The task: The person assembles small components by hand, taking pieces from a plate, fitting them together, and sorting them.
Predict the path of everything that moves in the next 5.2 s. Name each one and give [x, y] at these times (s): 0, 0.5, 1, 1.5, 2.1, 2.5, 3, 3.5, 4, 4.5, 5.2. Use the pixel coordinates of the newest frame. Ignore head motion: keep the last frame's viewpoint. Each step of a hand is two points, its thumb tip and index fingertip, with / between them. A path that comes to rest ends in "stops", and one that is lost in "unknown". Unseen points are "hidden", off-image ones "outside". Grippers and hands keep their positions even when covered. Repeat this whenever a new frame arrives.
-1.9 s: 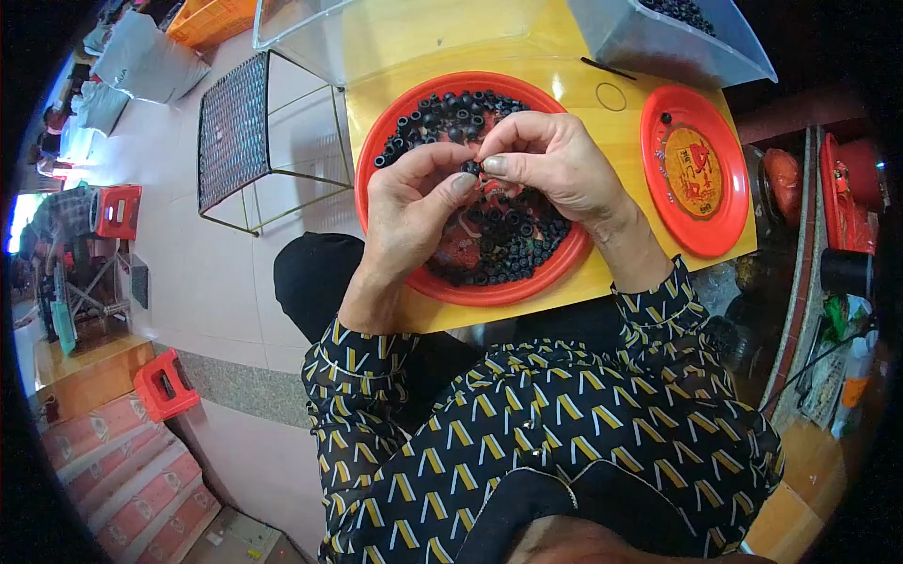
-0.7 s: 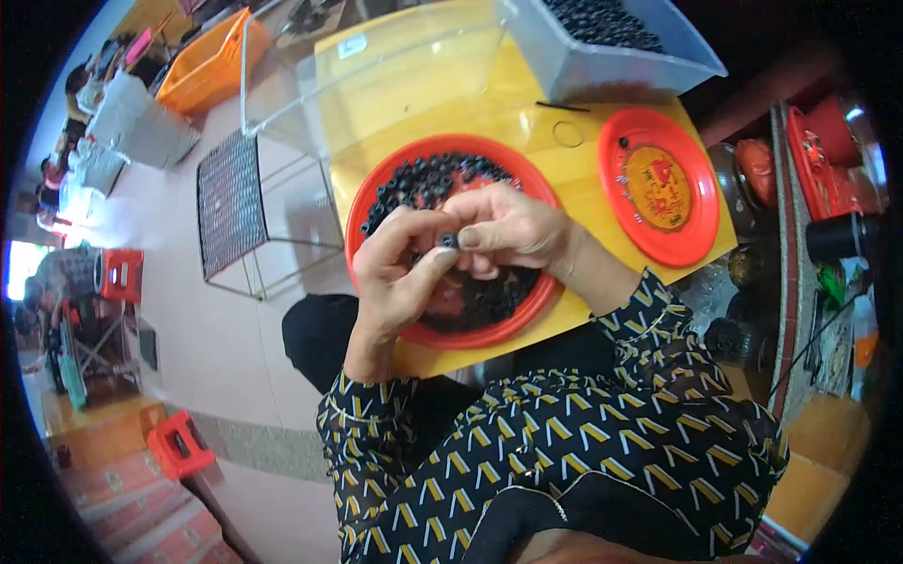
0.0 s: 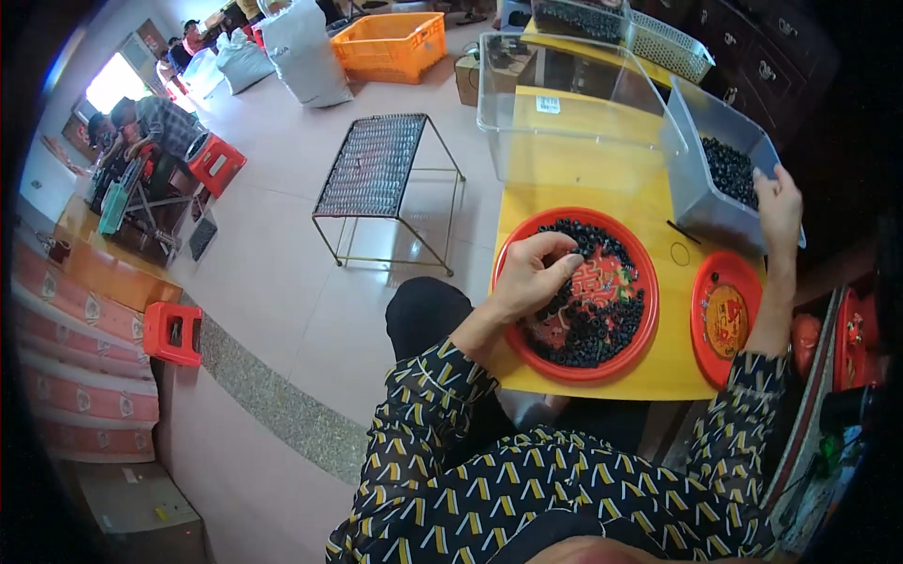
black plastic cap: hidden hidden hidden hidden [570, 255] [579, 248] [573, 251] [586, 263] [587, 267] [546, 226] [561, 241]
small metal spring: hidden hidden hidden hidden hidden [622, 254] [611, 249] [597, 266] hidden hidden hidden
left hand: [577, 259]/[575, 250] [535, 228]/[530, 208] [584, 259]/[592, 250] [576, 266]/[584, 260] [566, 259]/[571, 244] [570, 249]/[579, 237] [568, 252]/[576, 238] [582, 266]/[584, 252] [588, 276]/[589, 263] [542, 229]/[547, 215] [558, 242]/[562, 230]
right hand: [759, 172]/[771, 164] [673, 216]/[671, 210] [651, 229]/[647, 226] [625, 273]/[618, 265] [611, 269]/[610, 262] [627, 260]/[621, 255] [616, 253]/[613, 246] [602, 269]/[601, 264] [596, 274]/[597, 269] [592, 269]/[591, 266] [580, 280]/[580, 272]

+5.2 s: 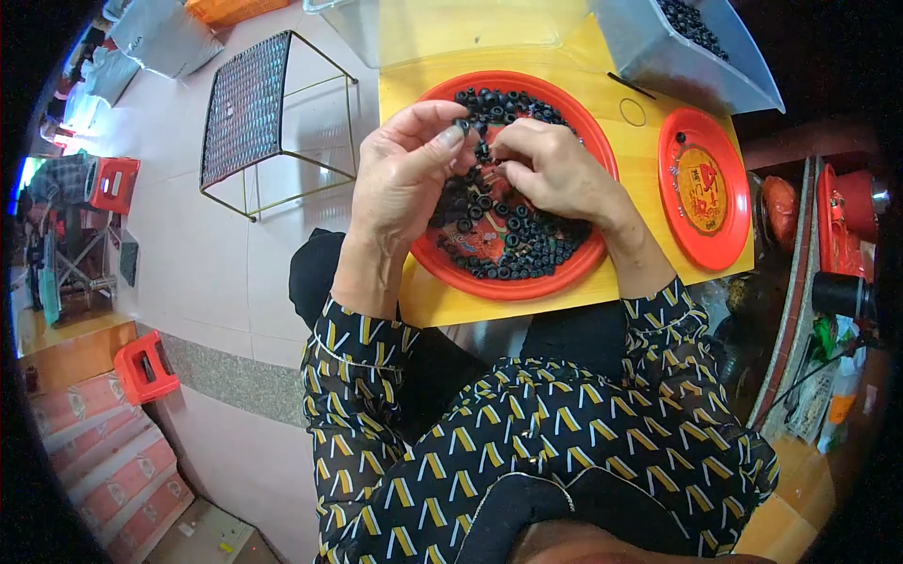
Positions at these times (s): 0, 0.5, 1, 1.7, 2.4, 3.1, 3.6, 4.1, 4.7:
black plastic cap: [461, 125] [505, 146] [504, 146] [507, 153] [518, 167] [528, 171] [601, 88] hidden hidden
small black plastic insert: hidden hidden [534, 131] [517, 151] hidden hidden hidden hidden hidden
left hand: [457, 129]/[460, 109] [505, 151]/[507, 135] [505, 152]/[503, 135] [507, 162]/[509, 142] [520, 182]/[522, 154] [534, 187]/[528, 166] [448, 124]/[442, 107] [469, 154]/[471, 140] [474, 155]/[478, 148]
right hand: [507, 167]/[505, 157] [546, 129]/[532, 124] [546, 124]/[534, 123] [530, 139]/[523, 143] [541, 148]/[518, 160] [542, 163]/[535, 181] [634, 76]/[601, 75] [574, 89]/[564, 89] [535, 184]/[533, 175]

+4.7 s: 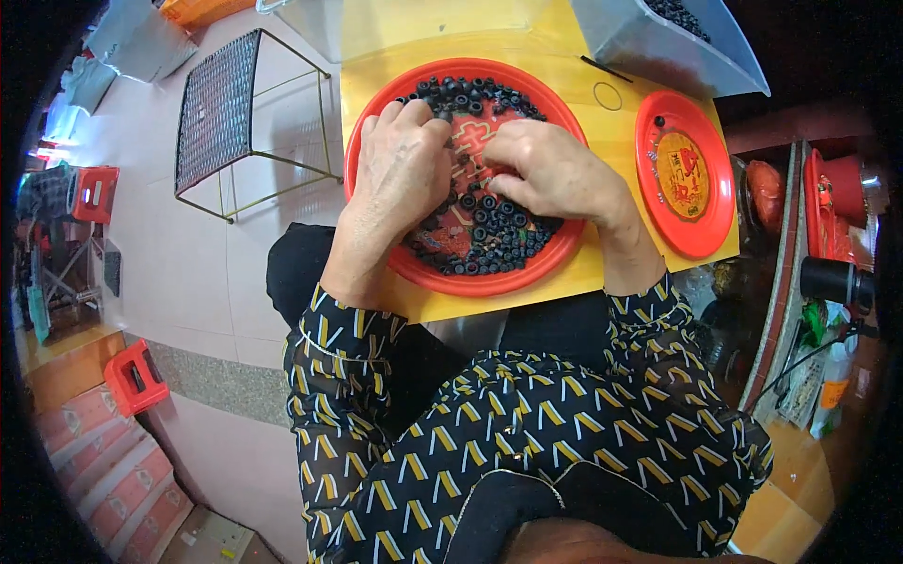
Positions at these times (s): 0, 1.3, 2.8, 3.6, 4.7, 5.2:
black plastic cap: hidden [441, 121] [473, 151] [434, 130] [460, 139] [463, 145]
left hand: [436, 148]/[440, 140] [423, 120]/[438, 108] [462, 139]/[472, 129] [420, 130]/[430, 117] [463, 143]/[462, 127] [467, 154]/[468, 134]
right hand: [501, 174]/[499, 165] [502, 144]/[493, 139] [481, 150]/[483, 141] [480, 161]/[467, 152] [503, 129]/[490, 121] [490, 144]/[483, 131]

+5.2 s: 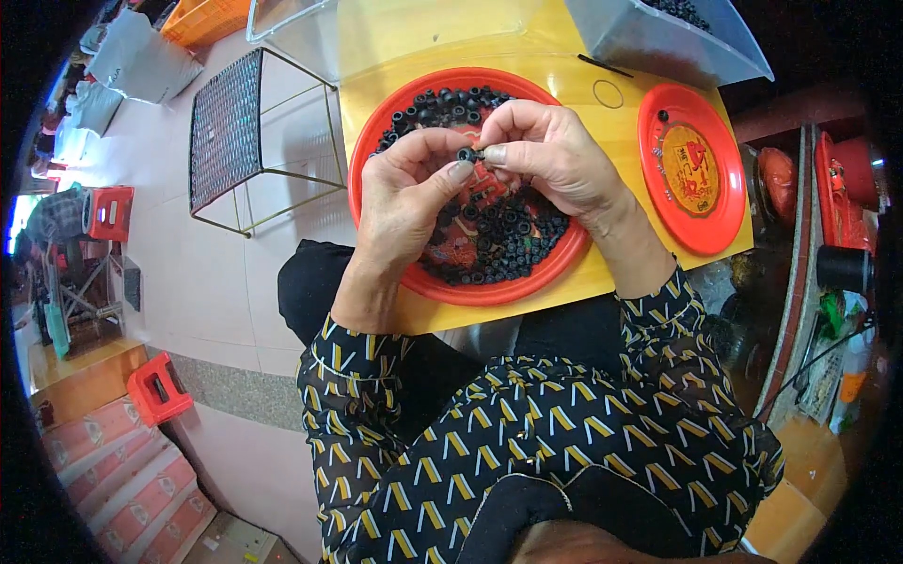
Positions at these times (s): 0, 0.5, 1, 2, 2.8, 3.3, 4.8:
black plastic cap: [466, 155] [473, 157] [487, 190] hidden hidden hidden hidden
black plastic cap: hidden hidden hidden hidden hidden [450, 145] [436, 131]
left hand: [469, 164]/[470, 144] [475, 169]/[477, 148] [488, 203]/[489, 179] [417, 133]/[420, 120] [438, 148]/[448, 133] [446, 156]/[446, 137] [431, 134]/[434, 119]
right hand: [491, 153]/[484, 140] [496, 156]/[488, 145] [513, 187]/[485, 183] [658, 8]/[647, 10] [525, 182]/[516, 174] [501, 132]/[499, 126] [482, 131]/[473, 120]

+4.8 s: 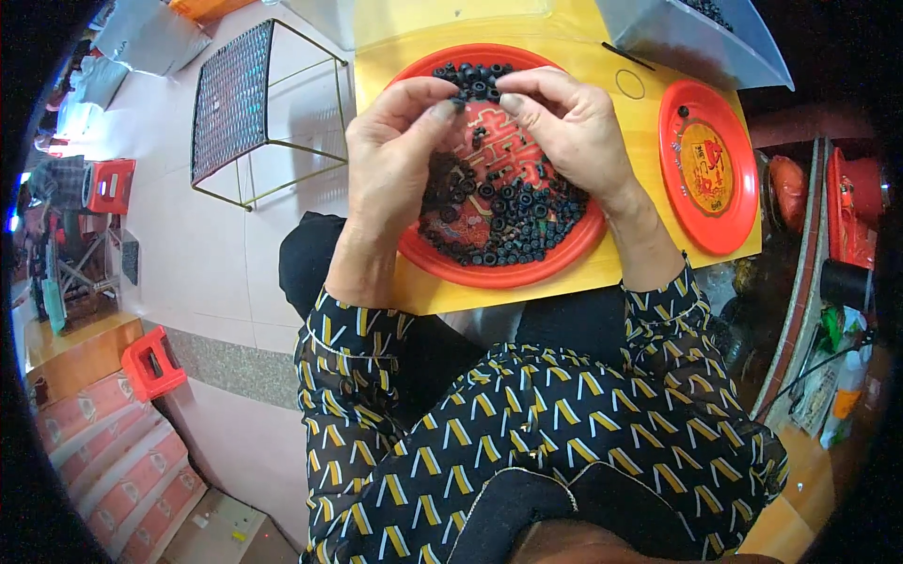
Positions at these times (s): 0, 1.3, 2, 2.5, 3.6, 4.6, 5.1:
black plastic cap: [457, 104] [477, 123] [488, 134] [497, 153] hidden hidden hidden
left hand: [451, 107]/[455, 92] [482, 132]/[479, 107] [492, 144]/[493, 124] [494, 166]/[499, 143] [444, 104]/[434, 88] [452, 97]/[449, 79] [483, 141]/[493, 109]
right hand: [504, 108]/[496, 96] [519, 113]/[509, 111] [514, 127]/[504, 125] [515, 137]/[504, 148] [556, 96]/[554, 77] [531, 112]/[526, 105] [528, 110]/[526, 102]

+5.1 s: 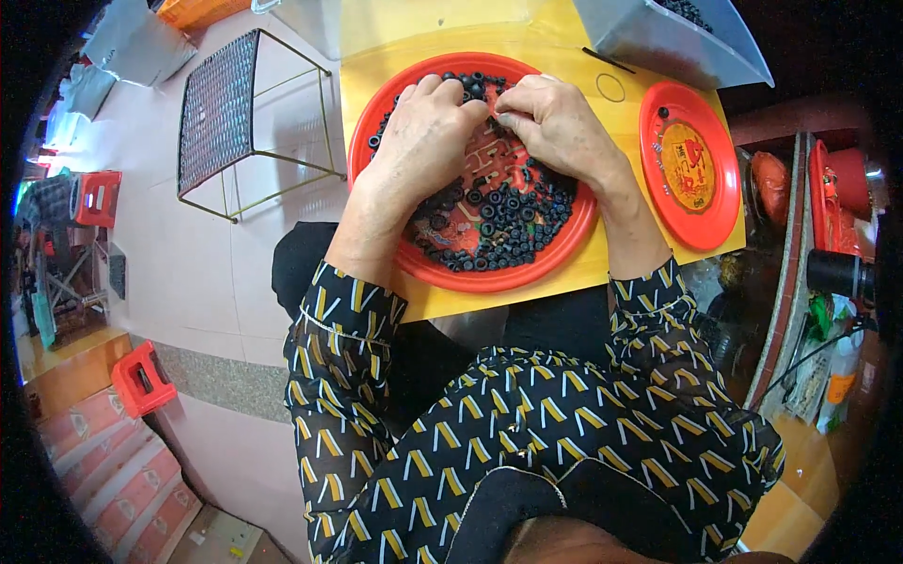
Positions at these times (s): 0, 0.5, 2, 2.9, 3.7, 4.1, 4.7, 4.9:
black plastic cap: hidden hidden [422, 109] [453, 125] [472, 134] [473, 137] [486, 156] [486, 147]
left hand: [465, 149]/[473, 116] [458, 127]/[464, 114] [411, 112]/[416, 96] [444, 130]/[443, 109] [471, 143]/[474, 125] [472, 148]/[474, 127] [484, 169]/[490, 144] [483, 161]/[493, 138]
right hand: [508, 116]/[506, 109] [504, 119]/[492, 111] [517, 115]/[513, 106] [488, 127]/[484, 127] [505, 124]/[493, 128] [496, 129]/[490, 134] [509, 148]/[484, 157] [502, 140]/[484, 149]

